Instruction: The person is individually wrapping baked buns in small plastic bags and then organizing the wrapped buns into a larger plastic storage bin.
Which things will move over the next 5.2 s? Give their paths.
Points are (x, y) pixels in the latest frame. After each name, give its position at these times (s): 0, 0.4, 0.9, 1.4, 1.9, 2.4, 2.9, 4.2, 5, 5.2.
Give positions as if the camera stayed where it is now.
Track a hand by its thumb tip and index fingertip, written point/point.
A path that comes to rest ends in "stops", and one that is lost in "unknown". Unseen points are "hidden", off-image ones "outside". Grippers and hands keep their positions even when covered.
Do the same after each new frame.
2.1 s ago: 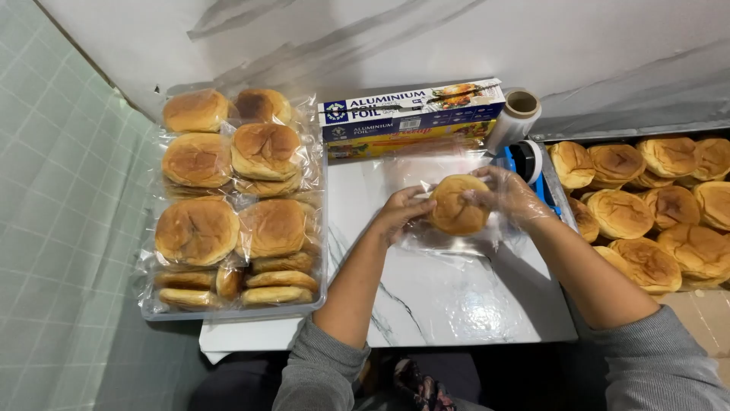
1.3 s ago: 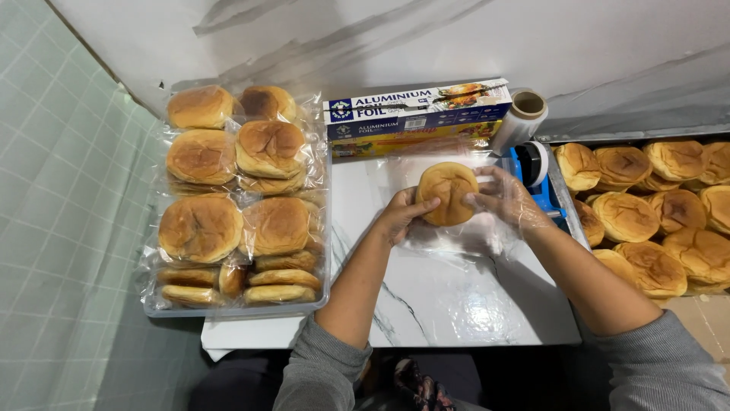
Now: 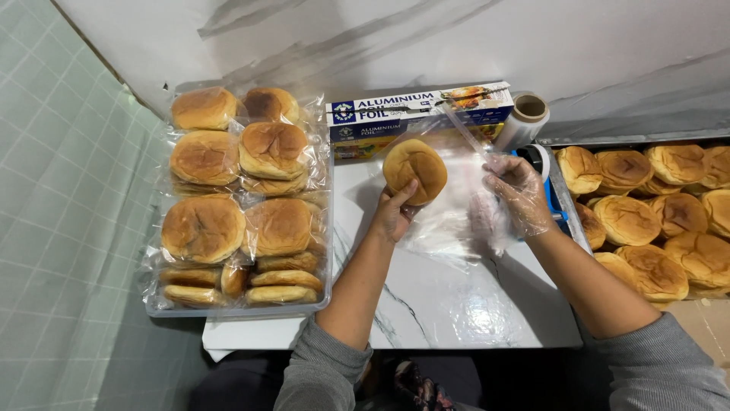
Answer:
round golden bun: (414, 172) (431, 182) (448, 208) (448, 205) (451, 200) (437, 185) (437, 198) (442, 201) (417, 189) (424, 193)
small clear plastic bag: (430, 167) (444, 172) (448, 203) (448, 204) (452, 200) (444, 187) (445, 188) (442, 201) (419, 190) (426, 194)
left hand: (419, 179)/(411, 171) (438, 193)/(433, 179) (428, 186)/(434, 172) (420, 176)/(430, 177) (416, 173)/(428, 180) (409, 171)/(419, 179) (410, 187)/(409, 201) (429, 195)/(431, 172) (388, 173)/(399, 166) (391, 175)/(412, 174)
right hand: (485, 178)/(495, 167) (457, 185)/(450, 170) (474, 183)/(467, 180) (475, 177)/(467, 178) (488, 176)/(488, 174) (482, 175)/(477, 179) (487, 190)/(489, 167) (453, 210)/(443, 199) (451, 206)/(450, 194) (450, 202)/(453, 196)

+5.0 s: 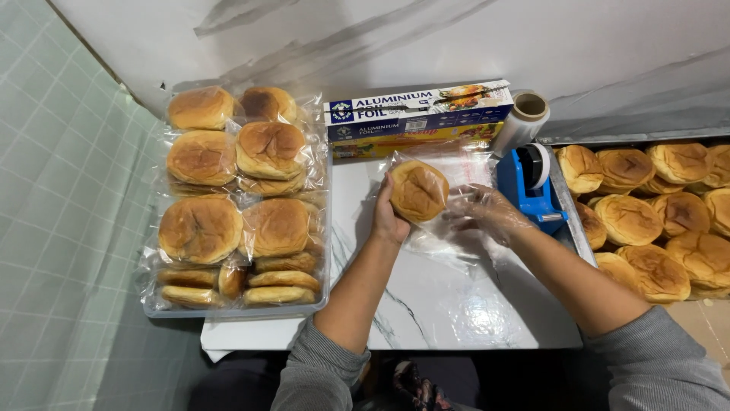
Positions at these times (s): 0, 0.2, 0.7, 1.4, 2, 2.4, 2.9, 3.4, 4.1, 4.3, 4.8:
round golden bun: (417, 190) (424, 193) (418, 185) (328, 128) (249, 93) (254, 97) stops
small clear plastic bag: (420, 191) (427, 194) (422, 185) (332, 128) (258, 96) stops
left hand: (388, 174)/(400, 166) (391, 175)/(412, 174) (421, 180)/(403, 174) (324, 141)/(260, 142) (249, 104)/(210, 61) (257, 103)/(250, 90) (399, 236)/(401, 204) (448, 221)/(445, 192) (429, 188)/(439, 181) (442, 197)/(454, 181) (441, 197)/(430, 170)
right hand: (452, 207)/(451, 195) (450, 202)/(454, 196) (462, 189)/(468, 198) (450, 215)/(460, 210) (452, 209)/(462, 223) (451, 199)/(454, 206) (453, 220)/(457, 196) (460, 222)/(460, 193) (476, 187)/(484, 164) (520, 153)/(475, 171) (487, 183)/(497, 171)

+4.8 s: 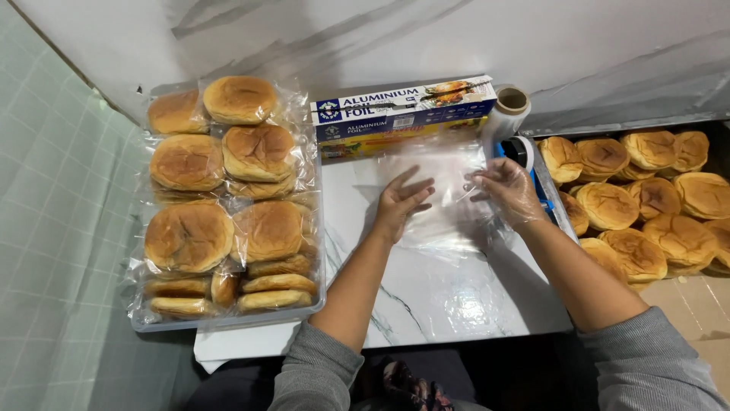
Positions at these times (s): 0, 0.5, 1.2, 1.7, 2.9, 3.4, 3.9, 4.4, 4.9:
left hand: (430, 192)/(417, 166) (414, 181)/(412, 174) (406, 184)/(409, 186) (425, 198)/(414, 182) (424, 195)/(419, 180) (421, 191)/(415, 192) (428, 193)/(423, 187) (425, 198)/(410, 200) (426, 193)/(417, 191)
right hand: (473, 177)/(483, 165) (475, 182)/(483, 179) (457, 217)/(472, 165) (467, 185)/(469, 182) (471, 182)/(478, 165) (465, 195)/(454, 192) (462, 194)/(463, 189) (463, 191)/(469, 186) (459, 194)/(452, 185)

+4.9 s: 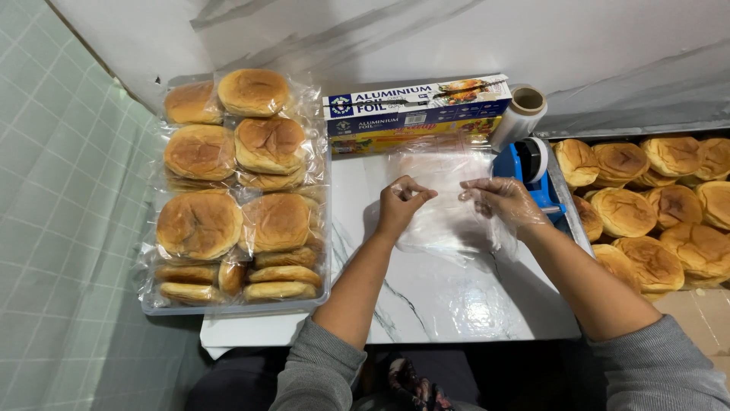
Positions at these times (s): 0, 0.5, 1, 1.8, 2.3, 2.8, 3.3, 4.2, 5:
small clear plastic bag: (447, 196) (447, 196) (446, 195) (447, 203) (452, 210) (454, 218) (457, 223) (456, 216) (460, 215)
left hand: (437, 192)/(427, 189) (432, 192)/(423, 187) (426, 185)/(421, 182) (437, 195)/(437, 185) (438, 202)/(442, 190) (438, 196)/(451, 197) (416, 178)/(453, 193) (426, 187)/(450, 187) (434, 197)/(453, 193)
right hand: (470, 194)/(463, 185) (480, 184)/(477, 186) (496, 172)/(461, 169) (494, 173)/(456, 167) (481, 200)/(445, 193) (472, 219)/(441, 194) (463, 202)/(437, 203) (498, 183)/(444, 180) (508, 211)/(451, 165)

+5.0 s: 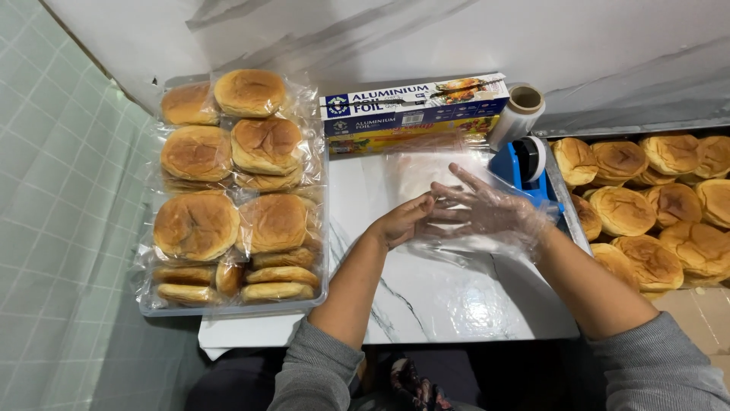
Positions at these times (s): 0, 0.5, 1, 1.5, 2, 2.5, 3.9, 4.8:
round golden bun: (623, 211) (623, 211) (623, 211) (623, 211) (623, 211) (621, 211) (467, 192) (443, 185)
small clear plastic bag: (459, 215) (468, 221) (464, 215) (459, 212) (446, 198) (444, 198) (456, 199) (447, 189)
left hand: (432, 197)/(452, 193) (437, 191)/(437, 168) (430, 181)/(443, 174) (431, 188)/(442, 175) (404, 175)/(409, 163) (399, 177)/(405, 164) (441, 205)/(430, 174) (440, 205)/(428, 183)
right hand: (507, 211)/(450, 165) (473, 205)/(435, 182) (475, 189)/(448, 170) (459, 211)/(443, 174) (655, 198)/(662, 198) (613, 208)/(659, 208) (474, 193)/(477, 171) (465, 201)/(469, 172)

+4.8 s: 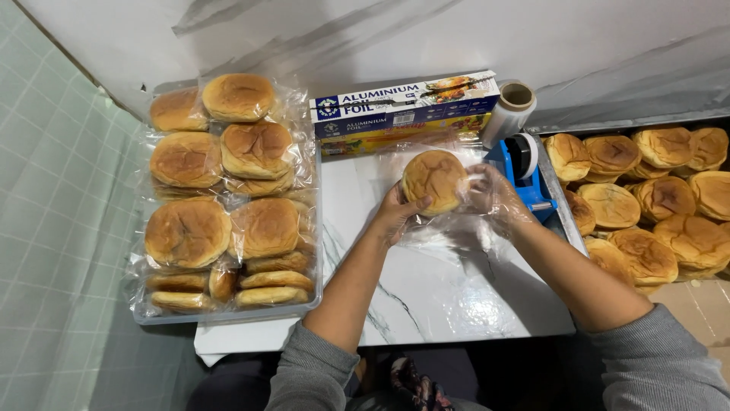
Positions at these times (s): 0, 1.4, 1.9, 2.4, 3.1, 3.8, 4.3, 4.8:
round golden bun: (435, 183) (404, 170) (404, 171) (444, 200) (428, 205) (428, 180) (431, 189) (424, 187)
small clear plastic bag: (440, 186) (423, 167) (421, 162) (442, 196) (435, 199) (433, 183) (433, 185) (426, 187)
left hand: (434, 203)/(421, 181) (412, 178)/(398, 169) (415, 179)/(403, 168) (408, 180)/(412, 157) (407, 175)/(410, 174) (394, 169)/(403, 175) (402, 186)/(395, 198) (409, 188)/(404, 203)
right hand: (458, 197)/(462, 168) (497, 166)/(480, 160) (443, 196)/(436, 174) (471, 169)/(460, 169) (474, 174)/(473, 170) (469, 167)/(468, 171) (470, 185)/(480, 193) (447, 200)/(443, 191)

